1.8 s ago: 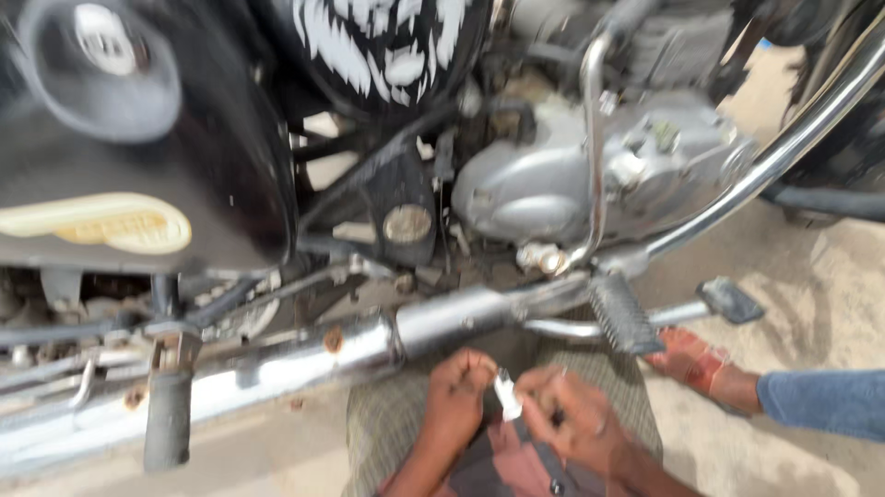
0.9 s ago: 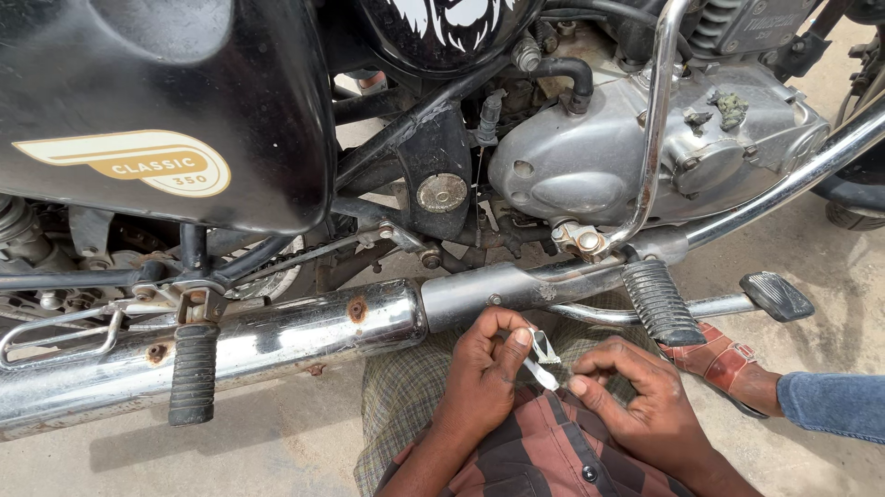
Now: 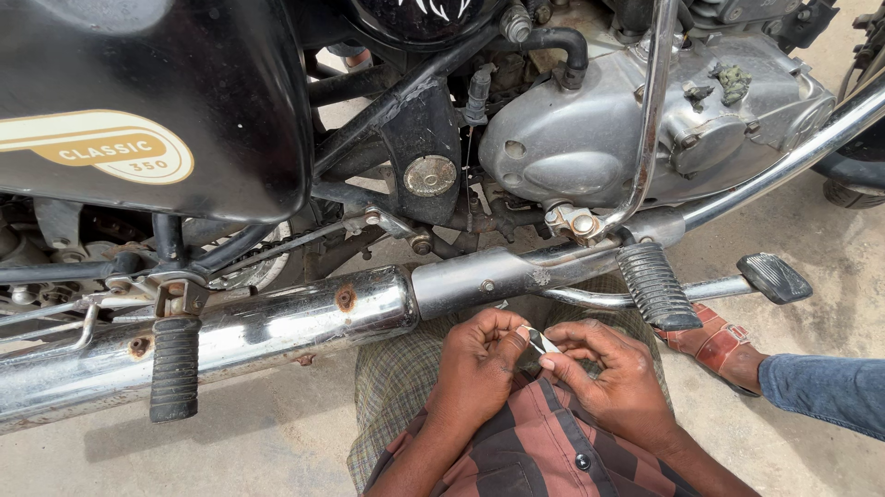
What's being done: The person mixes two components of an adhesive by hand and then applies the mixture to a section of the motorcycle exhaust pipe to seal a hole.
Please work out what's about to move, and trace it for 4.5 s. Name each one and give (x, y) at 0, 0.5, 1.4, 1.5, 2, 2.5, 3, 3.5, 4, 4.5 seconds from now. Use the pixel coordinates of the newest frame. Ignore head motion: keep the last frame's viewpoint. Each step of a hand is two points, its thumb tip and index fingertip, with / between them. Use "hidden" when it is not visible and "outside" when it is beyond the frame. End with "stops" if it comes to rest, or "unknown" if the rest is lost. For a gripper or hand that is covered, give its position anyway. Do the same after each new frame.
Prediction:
black epoxy putty piece: (535, 340) (536, 357) (546, 353) (547, 353) (550, 355) (562, 362) (611, 333) (584, 363) (597, 359) (610, 354)
white plastic putty wrapper: (545, 347) (547, 362) (538, 350) (538, 354) (549, 372) (544, 352) hidden hidden hidden hidden
white and pink putty wrapper: hidden (484, 395) hidden hidden hidden hidden hidden (539, 350) (558, 368) hidden
left hand: (527, 332)/(530, 331) (519, 344)/(523, 344) (538, 351)/(535, 356) (537, 356)/(534, 359) (532, 359)/(539, 362) (528, 353)/(534, 357) (527, 327)/(512, 372) (475, 297)/(519, 293) (555, 367)/(548, 367) (620, 408)/(609, 390)
right hand: (548, 364)/(551, 335) (555, 369)/(552, 355) (556, 348)/(574, 329) (557, 355)/(578, 341) (554, 358)/(558, 351) (560, 379)/(561, 357) (632, 337)/(626, 285) (550, 376)/(552, 367) (564, 378)/(559, 358) (620, 369)/(590, 341)

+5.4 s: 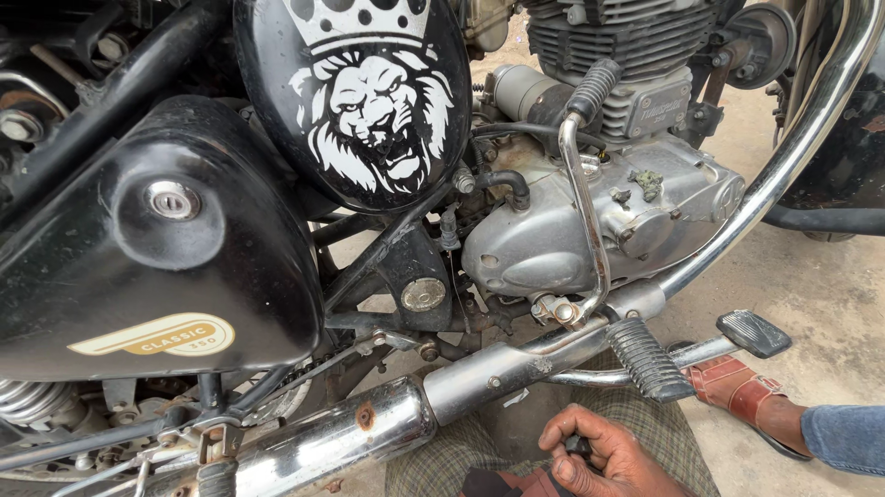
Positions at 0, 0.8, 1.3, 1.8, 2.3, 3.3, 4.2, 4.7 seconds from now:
black epoxy putty piece: (577, 446) (577, 443) (580, 419) (584, 391) (587, 398) (587, 392) (575, 388) (574, 398)
green epoxy putty piece: hidden hidden hidden hidden hidden hidden (533, 403) (520, 416)
white and pink putty wrapper: hidden hidden (523, 466) (526, 404) (545, 405) (542, 405) (541, 399) (536, 422)
left hand: (577, 426)/(568, 413) (582, 423)/(569, 409) (509, 488)/(524, 456) (520, 403)/(522, 382) (543, 412)/(534, 400) (551, 415)/(536, 399) (541, 415)/(541, 398) (524, 430)/(518, 406)
right hand: (561, 454)/(551, 449) (552, 454)/(548, 447) (552, 460)/(541, 443) (557, 413)/(549, 385) (563, 411)/(577, 382) (562, 402)/(582, 370) (559, 402)/(579, 386) (549, 421)/(538, 403)

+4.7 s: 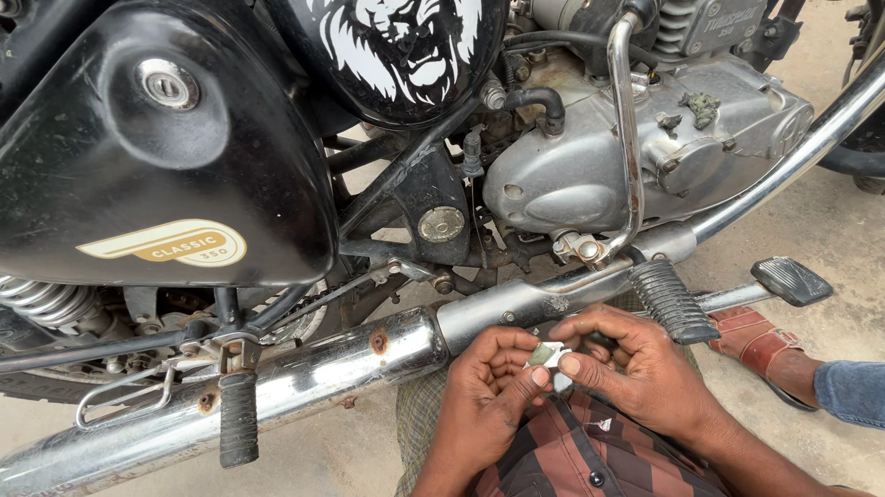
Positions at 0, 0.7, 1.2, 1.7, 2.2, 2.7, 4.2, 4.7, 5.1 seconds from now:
green epoxy putty piece: (541, 355) (544, 349) (547, 343) (547, 336) (564, 346) (549, 352) hidden (543, 353) (541, 346)
white and pink putty wrapper: (556, 362) (553, 345) (582, 332) (563, 323) (580, 337) (576, 328) (546, 353) (557, 335) (559, 325)
right hand: (570, 361)/(559, 344) (565, 346)/(563, 364) (617, 319)/(612, 335) (578, 354)/(571, 322) (578, 346)/(571, 335) (586, 327)/(574, 330) (569, 368)/(560, 358) (573, 336)/(570, 349) (571, 339)/(568, 343)

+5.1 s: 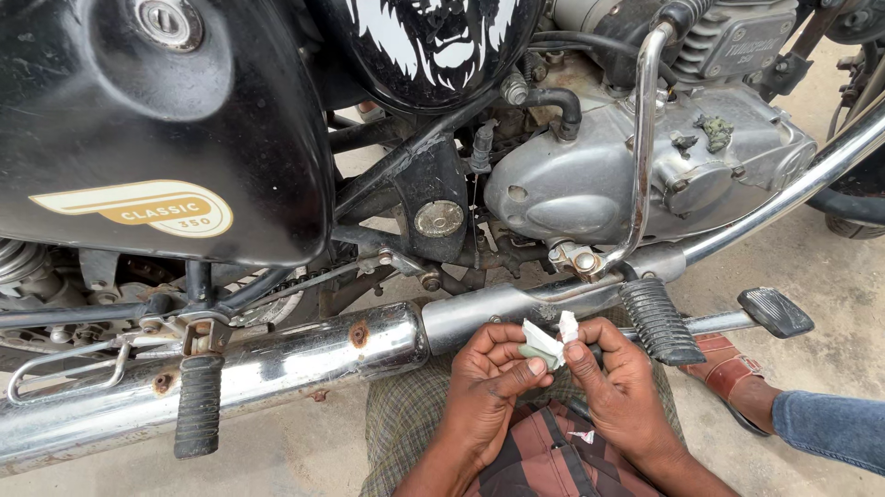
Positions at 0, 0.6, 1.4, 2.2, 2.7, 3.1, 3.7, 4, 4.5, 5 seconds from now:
black epoxy putty piece: hidden (575, 348) (542, 353) (542, 361) (546, 358) (542, 345) hidden hidden hidden hidden
green epoxy putty piece: (536, 355) (522, 351) (535, 348) (540, 346) (541, 348) (542, 335) (536, 323) (539, 335) (552, 347) (538, 344)
white and pink putty wrapper: (556, 335) (513, 274) stops
left hand: (539, 359)/(529, 332) (527, 355)/(526, 329) (537, 358)/(537, 339) (544, 378)/(533, 335) (545, 363)/(542, 340) (547, 343)/(540, 338) (531, 329)/(534, 318) (550, 357)/(537, 324) (531, 336)/(542, 339) (520, 348)/(533, 334)
right hand: (566, 350)/(561, 354) (576, 360)/(572, 321) (554, 373)/(556, 349) (553, 371)/(544, 335) (552, 368)/(543, 337) (550, 351)/(545, 334) (551, 343)/(550, 315) (554, 351)/(556, 331) (537, 367)/(554, 318) (532, 357)/(530, 322)

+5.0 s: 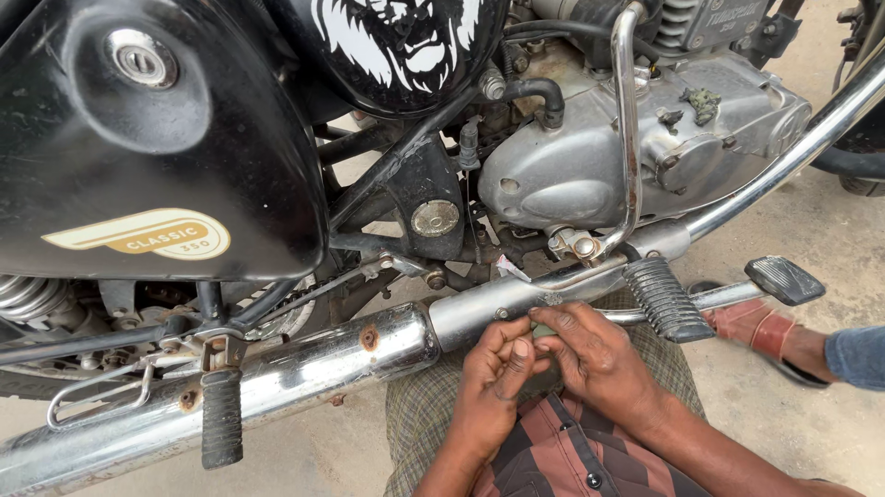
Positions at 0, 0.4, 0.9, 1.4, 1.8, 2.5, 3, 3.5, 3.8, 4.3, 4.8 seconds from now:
green epoxy putty piece: (543, 333) (507, 365) hidden hidden hidden hidden (504, 364) (504, 336) (504, 321) (504, 298) (485, 309)
left hand: (525, 338)/(539, 324) (449, 313)/(499, 305) (437, 307)/(492, 242) (431, 311)/(463, 231) (441, 303)/(460, 233) (446, 289)/(483, 275) (452, 316)/(523, 294) (474, 313)/(507, 353) (451, 327)/(528, 331) (491, 366)/(490, 356) (488, 317)/(473, 293)
right hand: (539, 346)/(534, 312) (506, 371)/(497, 338) (476, 353)/(460, 242) (474, 327)/(492, 201) (459, 341)/(475, 224) (575, 282)/(560, 204) (516, 372)/(494, 338) (530, 343)/(549, 303) (499, 377)/(485, 334) (493, 306)/(497, 293) (495, 324)/(483, 292)

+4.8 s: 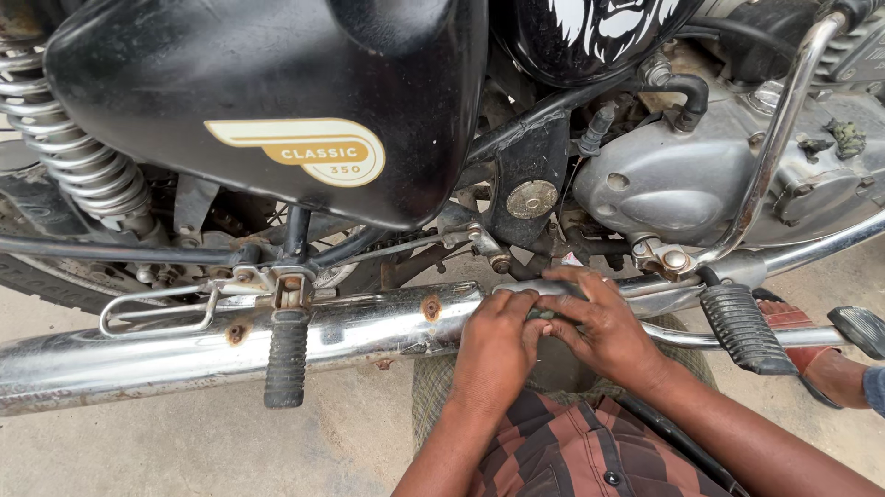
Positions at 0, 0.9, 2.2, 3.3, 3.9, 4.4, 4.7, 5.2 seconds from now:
green epoxy putty piece: (539, 313) (540, 316) (544, 317) (536, 314) (537, 327) (536, 328) (531, 318) (521, 306)
left hand: (544, 324)/(531, 295) (524, 333)/(530, 307) (509, 343)/(519, 304) (519, 316)/(518, 296) (522, 329)/(517, 305) (519, 342)/(528, 327) (515, 343)/(514, 317) (524, 324)/(514, 294)
right hand: (544, 330)/(537, 295) (551, 334)/(549, 302) (551, 336)/(557, 304) (549, 351)/(547, 317) (561, 354)/(550, 320) (541, 335)/(544, 330) (547, 334)/(555, 310) (532, 305)/(533, 298)

